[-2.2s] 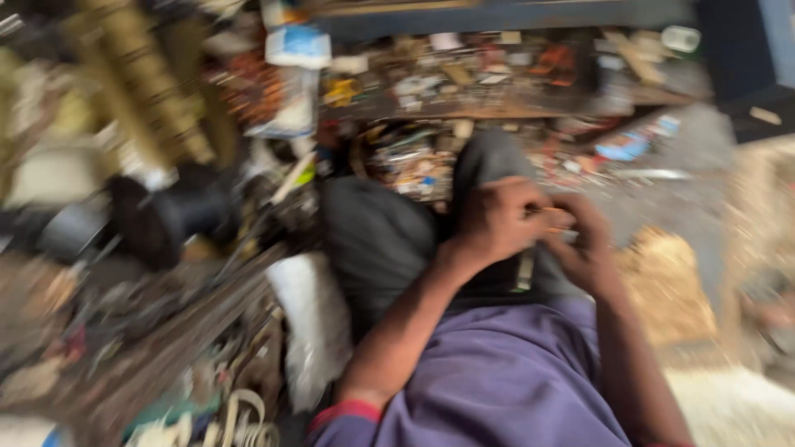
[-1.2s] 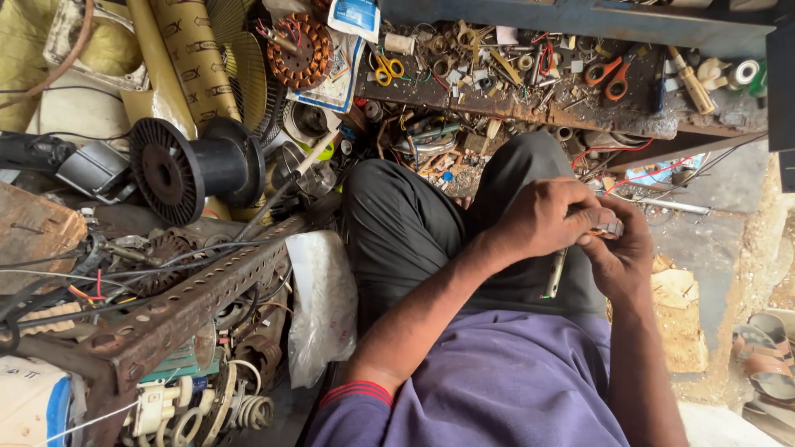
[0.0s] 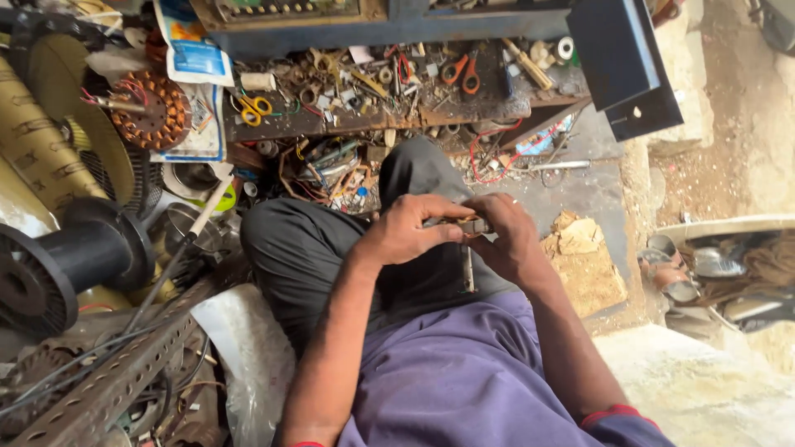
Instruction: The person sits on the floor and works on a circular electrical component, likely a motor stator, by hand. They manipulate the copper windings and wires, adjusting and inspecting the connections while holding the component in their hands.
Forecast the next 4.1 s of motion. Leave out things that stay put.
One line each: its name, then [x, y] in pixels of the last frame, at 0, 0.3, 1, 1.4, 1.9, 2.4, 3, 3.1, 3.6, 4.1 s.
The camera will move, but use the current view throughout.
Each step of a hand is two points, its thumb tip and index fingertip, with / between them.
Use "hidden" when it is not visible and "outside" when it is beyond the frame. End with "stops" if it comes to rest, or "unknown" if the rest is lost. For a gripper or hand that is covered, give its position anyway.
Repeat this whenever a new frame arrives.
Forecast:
left hand: [469, 230]/[473, 209] [476, 226]/[469, 210] [460, 229]/[458, 217] [461, 220]/[460, 210] [464, 221]/[460, 212] [469, 221]/[457, 214] [458, 231]/[456, 223] [458, 232]/[456, 223] [472, 225]/[464, 221] [478, 230]/[470, 218]
right hand: [468, 236]/[472, 203] [462, 235]/[467, 200] [466, 240]/[475, 214] [468, 237]/[483, 212] [455, 240]/[473, 211] [450, 239]/[464, 209] [466, 245]/[472, 220] [467, 245]/[471, 223] [466, 242]/[473, 218] [460, 245]/[472, 202]

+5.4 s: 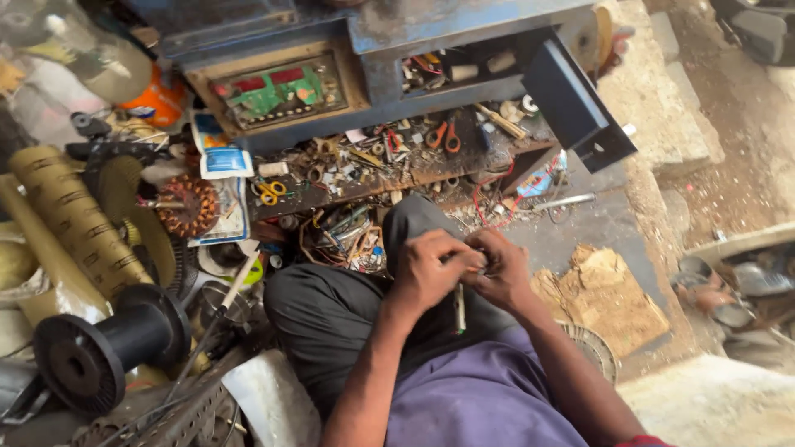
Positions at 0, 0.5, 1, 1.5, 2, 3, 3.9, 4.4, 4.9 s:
copper-wound motor stator with shaft: [462, 263] [450, 252] [451, 251] [448, 252] [450, 257] stops
left hand: [479, 255]/[469, 249] [448, 246]/[443, 241] [455, 246]/[448, 242] [459, 243]/[452, 240] [456, 247]/[449, 244] [436, 278]/[438, 263] [434, 272]/[433, 268] [429, 271]/[426, 272] [424, 269]/[419, 271]
right hand: [460, 269]/[468, 244] [448, 278]/[478, 236] [443, 290]/[480, 236] [445, 285]/[478, 236] [443, 290]/[470, 242] [448, 283]/[496, 237] stops

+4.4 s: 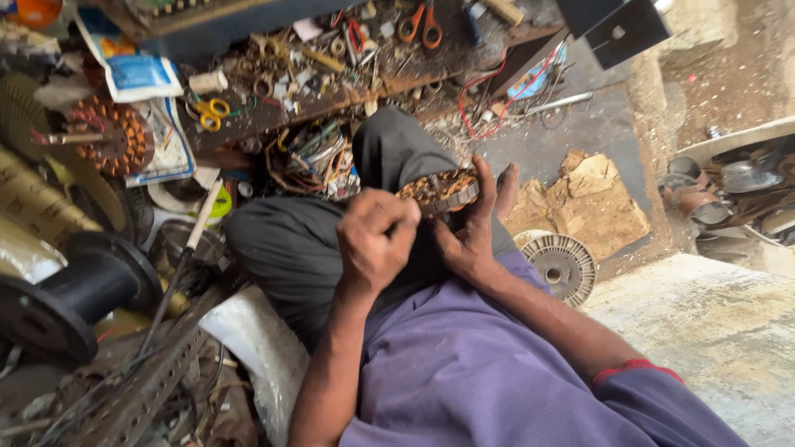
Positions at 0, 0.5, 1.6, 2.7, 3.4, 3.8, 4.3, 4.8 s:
left hand: [410, 210]/[407, 211] [404, 208]/[398, 212] [442, 227]/[440, 210] [440, 251]/[435, 253] [447, 247]/[438, 258] [422, 225]/[418, 221] [440, 227]/[438, 218] [443, 229]/[440, 222]
right hand: [437, 220]/[482, 163] [436, 218]/[480, 168] [440, 211]/[492, 160] [439, 211]/[491, 159] [435, 204]/[484, 160] [442, 210]/[488, 157] [434, 212]/[486, 159] [434, 213]/[487, 160]

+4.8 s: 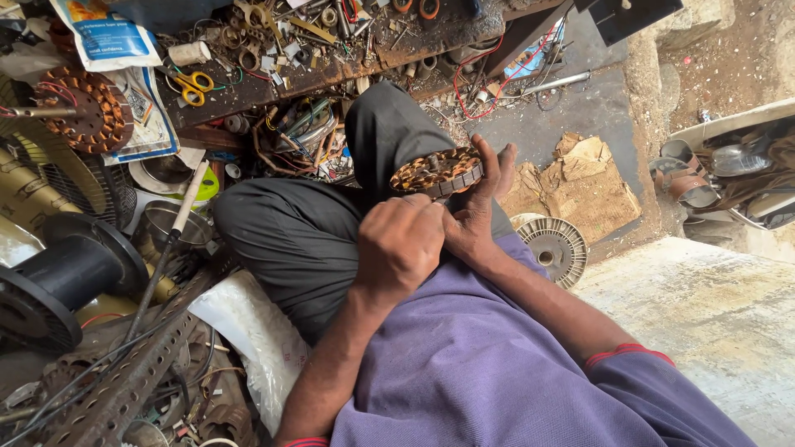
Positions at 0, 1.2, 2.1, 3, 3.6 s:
left hand: [439, 216]/[437, 209] [391, 196]/[383, 160] [385, 206]/[400, 199] [406, 192]/[397, 188] [411, 191]/[402, 186]

